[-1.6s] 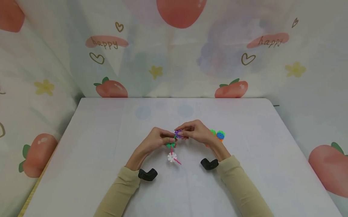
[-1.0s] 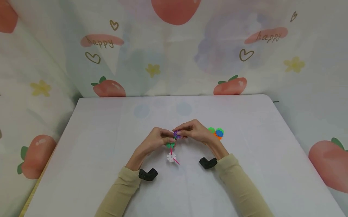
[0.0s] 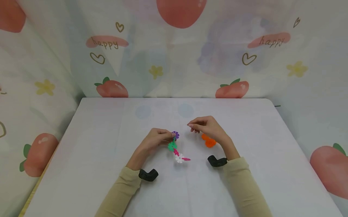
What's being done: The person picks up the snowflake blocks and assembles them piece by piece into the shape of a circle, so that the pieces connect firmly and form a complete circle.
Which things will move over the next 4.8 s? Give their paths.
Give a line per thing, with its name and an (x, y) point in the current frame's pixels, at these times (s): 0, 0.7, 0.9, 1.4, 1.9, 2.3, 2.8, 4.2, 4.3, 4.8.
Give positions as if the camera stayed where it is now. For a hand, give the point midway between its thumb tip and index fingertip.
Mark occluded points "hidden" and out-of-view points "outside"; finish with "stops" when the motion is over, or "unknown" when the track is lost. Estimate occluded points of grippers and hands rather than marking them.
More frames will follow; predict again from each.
multicolored snowflake block chain: (174, 149) (170, 147) (170, 147) (169, 147) (169, 147) (169, 147) (172, 153) (168, 151) stops
orange snowflake block: (205, 137) (204, 137) (201, 135) (186, 129) (181, 131) (180, 132) (178, 136) (174, 135) stops
light green snowflake block: (213, 132) (213, 132) hidden hidden hidden hidden hidden (209, 135) (208, 135) (191, 128)
right hand: (195, 126) (211, 137) (208, 135) (191, 129) (187, 131) (186, 132) (185, 135) (216, 134) (215, 134) (198, 128)

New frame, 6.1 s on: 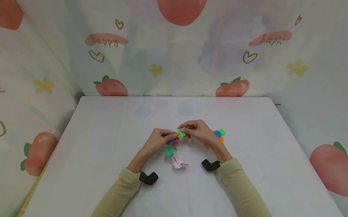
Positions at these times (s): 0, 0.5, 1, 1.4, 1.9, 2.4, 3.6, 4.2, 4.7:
multicolored snowflake block chain: (170, 153) (176, 160) (175, 158) (176, 157) (176, 158) (176, 159) (177, 164) (175, 162) (176, 161)
purple snowflake block: (173, 141) (172, 148) (172, 148) (171, 147) (171, 148) (172, 148) (173, 156) stops
orange snowflake block: (177, 136) (175, 143) (173, 142) (173, 142) (173, 142) (174, 143) (174, 151) (172, 149) (172, 148)
light green snowflake block: (181, 133) (179, 138) (176, 137) (174, 136) (175, 136) (176, 137) (176, 146) (174, 144) (174, 144)
orange snowflake block: (207, 146) (207, 146) (207, 146) (207, 145) (197, 141) (185, 136) (178, 140) stops
right hand: (187, 130) (184, 133) (205, 135) (214, 143) (205, 138) (193, 135) (185, 140) (202, 139) (220, 144)

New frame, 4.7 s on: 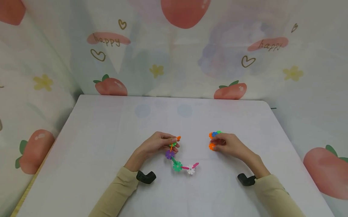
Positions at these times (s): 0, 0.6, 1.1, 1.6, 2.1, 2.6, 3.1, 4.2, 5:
purple snowflake block: (170, 155) (170, 155) (169, 155) (169, 155) (169, 156) (175, 164) (175, 162) stops
orange snowflake block: (171, 148) (171, 149) (171, 149) (171, 149) (170, 151) (174, 157) (173, 156) stops
orange snowflake block: (213, 146) (210, 145) (195, 139) (184, 137) (183, 138) (180, 140) (177, 139) (176, 136) (175, 136)
blue snowflake block: (214, 134) (214, 134) (214, 134) (214, 134) (214, 134) (214, 134) hidden (214, 135) (199, 133)
right hand: (218, 145) (216, 145) (201, 139) (190, 135) (188, 136) (186, 136) (210, 133) (219, 135) (205, 134)

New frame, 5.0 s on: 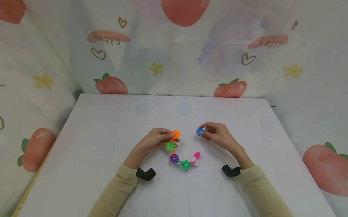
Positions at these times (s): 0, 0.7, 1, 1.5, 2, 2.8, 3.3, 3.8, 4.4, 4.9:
multicolored snowflake block chain: (174, 159) (174, 159) (173, 159) (174, 160) (172, 158) (171, 157) (169, 155) (168, 154) (168, 153) (166, 150)
purple snowflake block: (174, 159) (174, 159) (173, 159) (174, 160) (172, 158) (171, 157) (169, 155) (168, 154) (168, 153) (166, 150)
orange snowflake block: (172, 153) (172, 153) (172, 153) (172, 154) (170, 151) (169, 151) (168, 149) (167, 149) (166, 148) (165, 144)
light green snowflake block: (170, 146) (171, 146) (170, 147) (170, 148) (168, 145) (167, 145) (165, 143) (165, 143) (164, 142) (163, 140)
orange snowflake block: (173, 140) (173, 141) (173, 141) (172, 142) (170, 140) (169, 139) (167, 138) (167, 138) (166, 137) (166, 135)
orange snowflake block: (176, 134) (176, 135) (175, 136) (175, 137) (172, 135) (171, 134) (170, 134) (169, 133) stops
blue snowflake block: (200, 131) (183, 132) (182, 134) (180, 135) (178, 132) (176, 131) (175, 131) (175, 130) stops
left hand: (181, 136) (181, 136) (181, 137) (180, 137) (178, 134) (176, 134) (175, 134) (174, 133) (173, 133) (173, 130)
right hand: (205, 132) (190, 132) (189, 133) (187, 134) (198, 144) (194, 158) (193, 159) (193, 159) (194, 155) (194, 150)

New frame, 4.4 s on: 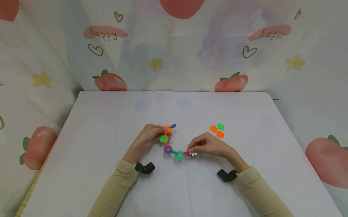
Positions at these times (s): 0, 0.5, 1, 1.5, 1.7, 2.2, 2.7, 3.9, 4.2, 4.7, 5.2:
multicolored snowflake block chain: (168, 149) (167, 146) (161, 142) (155, 139) stops
purple snowflake block: (168, 149) (167, 146) (160, 141) (154, 139) stops
orange snowflake block: (166, 144) (166, 141) (161, 137) (154, 134) stops
light green snowflake block: (164, 139) (164, 136) (161, 133) (156, 130) stops
orange snowflake block: (166, 134) (166, 131) (163, 129) (157, 127) stops
orange snowflake block: (169, 129) (169, 127) (166, 126) (160, 124) stops
blue snowflake block: (173, 126) (173, 124) (171, 124) (164, 122) stops
left hand: (174, 129) (173, 126) (170, 125) (164, 123) (162, 123) stops
right hand: (195, 151) (194, 146) (187, 145) (180, 144) (179, 143) (179, 143) (177, 144) (182, 139) (179, 141) (178, 142) (177, 144)

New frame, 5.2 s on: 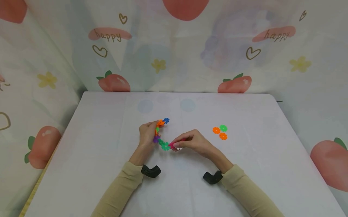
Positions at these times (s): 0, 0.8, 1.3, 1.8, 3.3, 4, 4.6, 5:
multicolored snowflake block chain: (157, 139) (159, 142) (161, 145) (166, 150) (165, 151) (165, 151) (166, 151) (165, 155)
purple snowflake block: (157, 139) (159, 142) (161, 145) (166, 150) (165, 151) (165, 151) (166, 151) (165, 155)
orange snowflake block: (157, 134) (160, 137) (162, 140) (166, 144) (165, 145) (166, 145) (166, 145) (165, 149)
light green snowflake block: (158, 130) (162, 132) (163, 134) (166, 138) (166, 139) (166, 139) (167, 140) (165, 142)
orange snowflake block: (159, 125) (166, 128) (166, 130) (169, 133) (170, 134) (170, 135) (170, 135) (169, 138)
orange snowflake block: (162, 124) (170, 126) (171, 127) (174, 130) (175, 131) (175, 132) (175, 132) (174, 135)
blue snowflake block: (166, 121) (176, 125) (176, 126) (180, 129) (181, 131) (181, 132) stops
orange snowflake block: (216, 130) (216, 130) (216, 130) (216, 130) (215, 131) (190, 133) (186, 133) (185, 133)
left hand: (164, 121) (175, 124) (176, 125) (179, 128) (180, 130) (180, 131) stops
right hand: (179, 145) (182, 151) (184, 153) (189, 147) (220, 129) (197, 132) (192, 131) (191, 130)

